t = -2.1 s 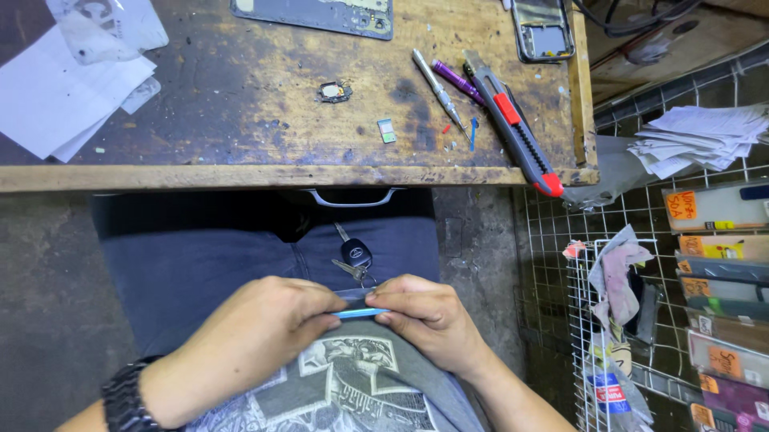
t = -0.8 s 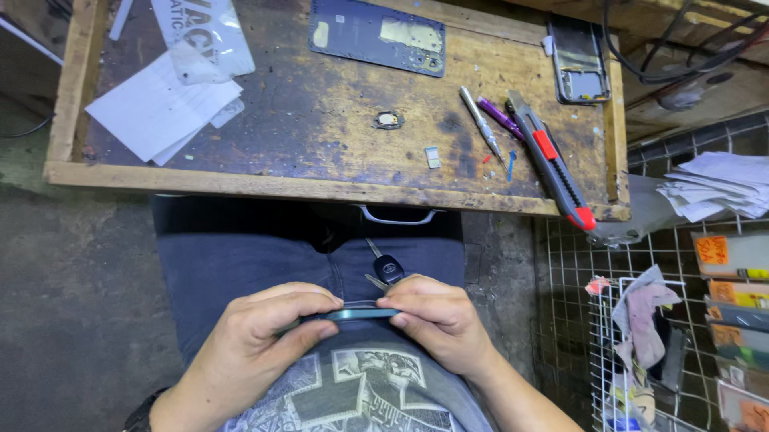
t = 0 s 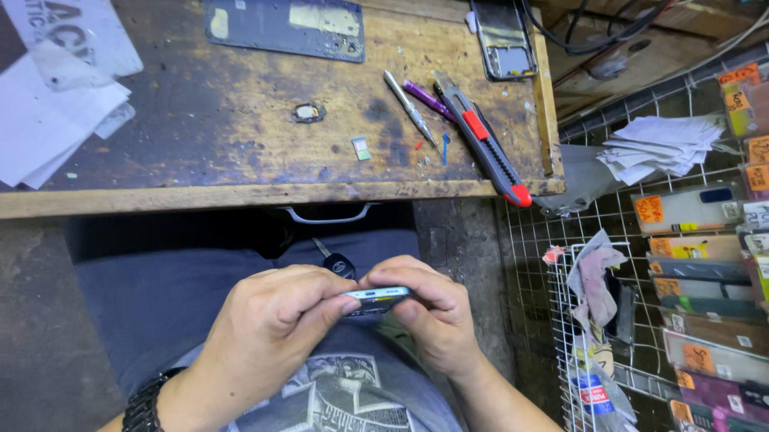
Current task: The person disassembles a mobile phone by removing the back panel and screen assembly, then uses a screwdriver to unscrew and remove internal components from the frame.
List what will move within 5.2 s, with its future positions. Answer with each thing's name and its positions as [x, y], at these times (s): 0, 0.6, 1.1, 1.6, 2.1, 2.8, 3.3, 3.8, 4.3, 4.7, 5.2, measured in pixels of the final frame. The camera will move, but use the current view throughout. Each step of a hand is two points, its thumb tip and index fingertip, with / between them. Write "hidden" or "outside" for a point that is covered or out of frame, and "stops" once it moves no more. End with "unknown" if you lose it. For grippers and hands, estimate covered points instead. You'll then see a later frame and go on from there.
teal smartphone without back cover: [374, 300] [361, 287] [334, 312] [332, 324] [326, 333] [323, 330] [328, 333] [349, 336] [342, 342] [343, 339] [351, 337]
left hand: [351, 307]/[345, 293] [341, 286]/[339, 278] [316, 321]/[317, 306] [330, 338]/[330, 324] [307, 343]/[311, 327] [271, 348]/[281, 331] [287, 353]/[289, 332] [325, 396]/[317, 356] [344, 388]/[337, 366] [345, 380]/[340, 362] [337, 369]/[338, 329]
right hand: [397, 302]/[377, 289] [402, 270]/[379, 259] [370, 307]/[360, 295] [360, 329]/[350, 317] [366, 331]/[356, 318] [385, 325]/[375, 314] [392, 326]/[382, 313] [396, 316]/[385, 304] [353, 379]/[346, 350] [355, 376]/[354, 353] [390, 344]/[380, 323]

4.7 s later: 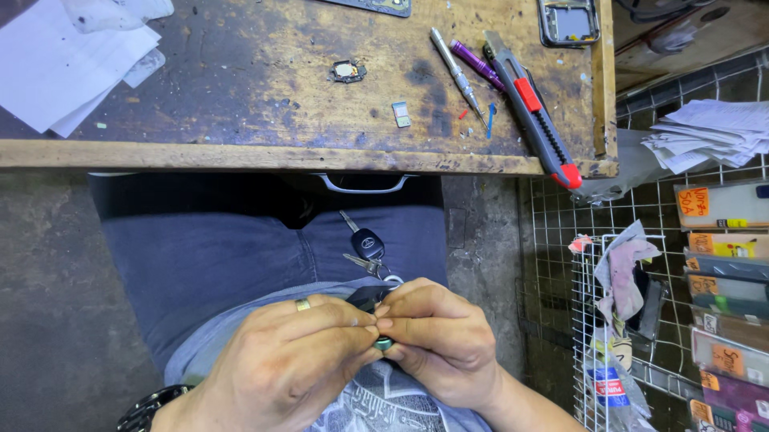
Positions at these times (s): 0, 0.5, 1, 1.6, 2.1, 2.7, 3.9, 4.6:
teal smartphone without back cover: [373, 316] [381, 315] [392, 337] [374, 268] [342, 269] [324, 282] [306, 285] [316, 270]
left hand: [373, 358]/[371, 340] [366, 346]/[369, 305] [380, 394]/[374, 349] [365, 270]/[338, 241] [365, 277]/[333, 157] [368, 319]/[347, 165] [331, 275]/[275, 169] [295, 262]/[282, 206]
right hand: [381, 354]/[382, 330] [422, 326]/[412, 302] [456, 373]/[435, 339] [430, 282]/[420, 256] [384, 257]/[376, 204] [357, 262]/[355, 207] [372, 257]/[359, 213] [379, 226]/[368, 190]

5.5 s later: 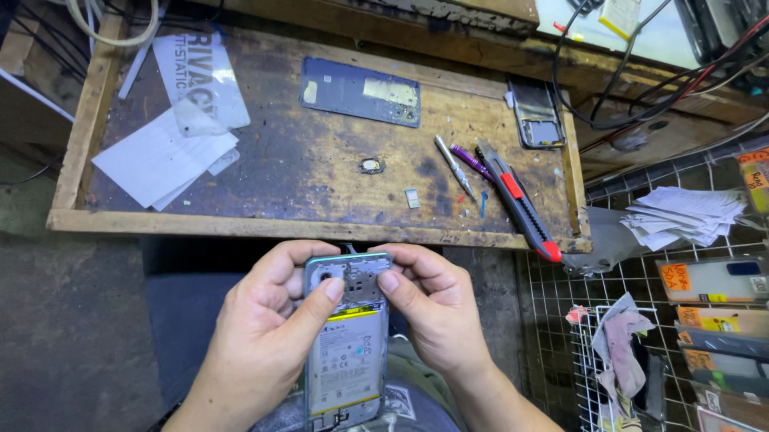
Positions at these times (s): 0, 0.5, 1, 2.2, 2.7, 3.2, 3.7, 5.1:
teal smartphone without back cover: [346, 341] [326, 327] [324, 326] [327, 332] [326, 337] [325, 343] [324, 346] [329, 341]
silver precision screwdriver: [454, 167] [454, 167] [465, 134] [417, 252] [399, 297] [398, 297] [403, 302] [385, 304]
left hand: [339, 285]/[344, 252] [332, 259]/[339, 242] [326, 257]/[337, 237] [336, 265]/[343, 245] [334, 275]/[336, 253] [335, 283]/[333, 255] [335, 289]/[335, 261] [336, 281]/[340, 256]
right hand: [387, 276]/[375, 253] [457, 217]/[458, 198] [469, 164]/[476, 126] [407, 268]/[478, 228] [405, 309]/[436, 298] [406, 313]/[434, 301] [405, 312]/[437, 295] [405, 311]/[421, 297]

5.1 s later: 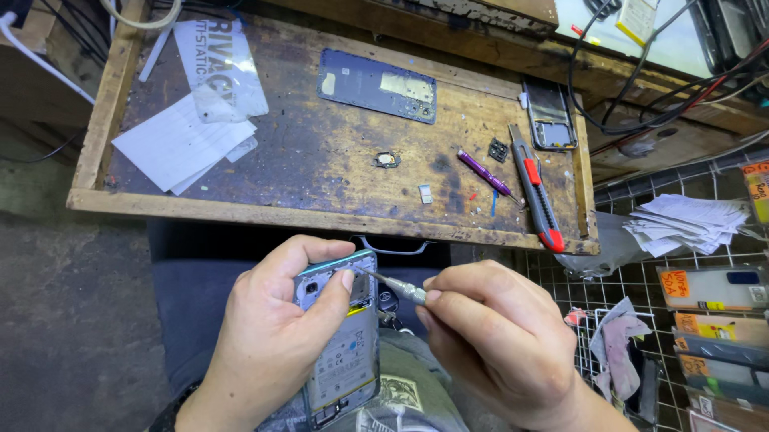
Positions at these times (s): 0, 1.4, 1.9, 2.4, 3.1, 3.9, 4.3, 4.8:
silver precision screwdriver: [416, 294] [406, 304] [409, 300] [411, 301] [415, 302] [410, 288] [409, 286] [401, 309]
left hand: [350, 282]/[353, 259] [351, 284]/[349, 261] [353, 289]/[348, 265] [354, 289]/[349, 267] [352, 291]/[342, 275] [347, 293]/[348, 264] [345, 291]/[345, 264] [345, 285]/[351, 262]
right hand: [418, 309]/[435, 295] [415, 327]/[424, 307] [398, 318]/[431, 306] [410, 319]/[432, 304] [416, 324]/[440, 309] [408, 304]/[427, 294] [408, 303]/[430, 291] [421, 325]/[428, 316]

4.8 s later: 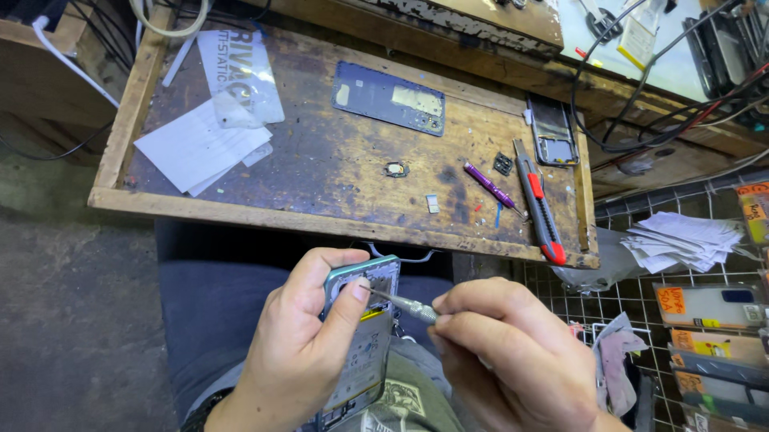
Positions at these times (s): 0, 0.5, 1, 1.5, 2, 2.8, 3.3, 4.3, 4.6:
silver precision screwdriver: [423, 312] [407, 306] [405, 309] [404, 311] [407, 320] [399, 309] [384, 309] [387, 313] [399, 319]
right hand: [441, 329]/[451, 319] [422, 323]/[429, 313] [414, 327]/[422, 321] [412, 330]/[421, 325] [407, 337]/[430, 322] [406, 334]/[423, 317] [396, 341]/[405, 314] [397, 339]/[407, 332] [402, 352]/[410, 326]

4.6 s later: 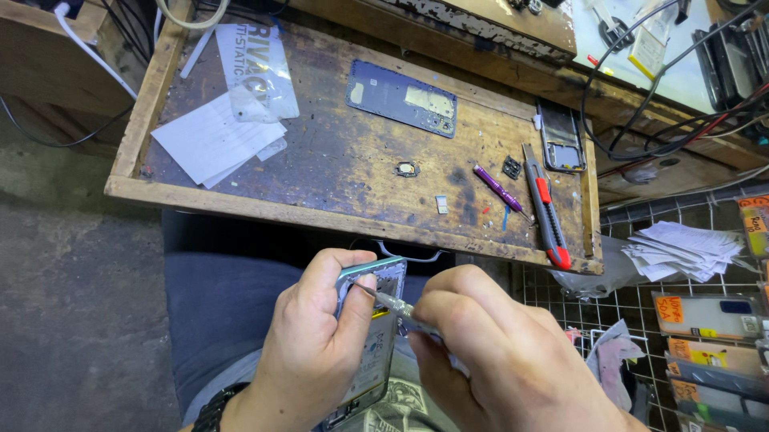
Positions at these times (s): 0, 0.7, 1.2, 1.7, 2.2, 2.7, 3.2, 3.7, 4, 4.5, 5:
teal smartphone without back cover: [371, 338] [371, 323] [371, 324] [374, 324] [370, 293] [387, 290] stops
silver precision screwdriver: [411, 314] [427, 293] [407, 294] [409, 301] [421, 315] [423, 311] [433, 318] [414, 305] [423, 314] [410, 299] [408, 301]
left hand: [370, 279]/[370, 263] [369, 290]/[369, 268] [370, 290]/[374, 268] [369, 295]/[360, 281] [366, 296]/[354, 273] [386, 301]/[377, 282] [382, 299]/[375, 281] stops
right hand: [413, 347]/[423, 322] [446, 325]/[445, 302] [427, 324]/[421, 300] [419, 326]/[426, 304] [413, 319]/[421, 307] [427, 320]/[432, 302] [419, 319]/[425, 299] [416, 320]/[417, 300] [414, 326]/[415, 305] [412, 313]/[409, 296] [407, 315]/[409, 297]

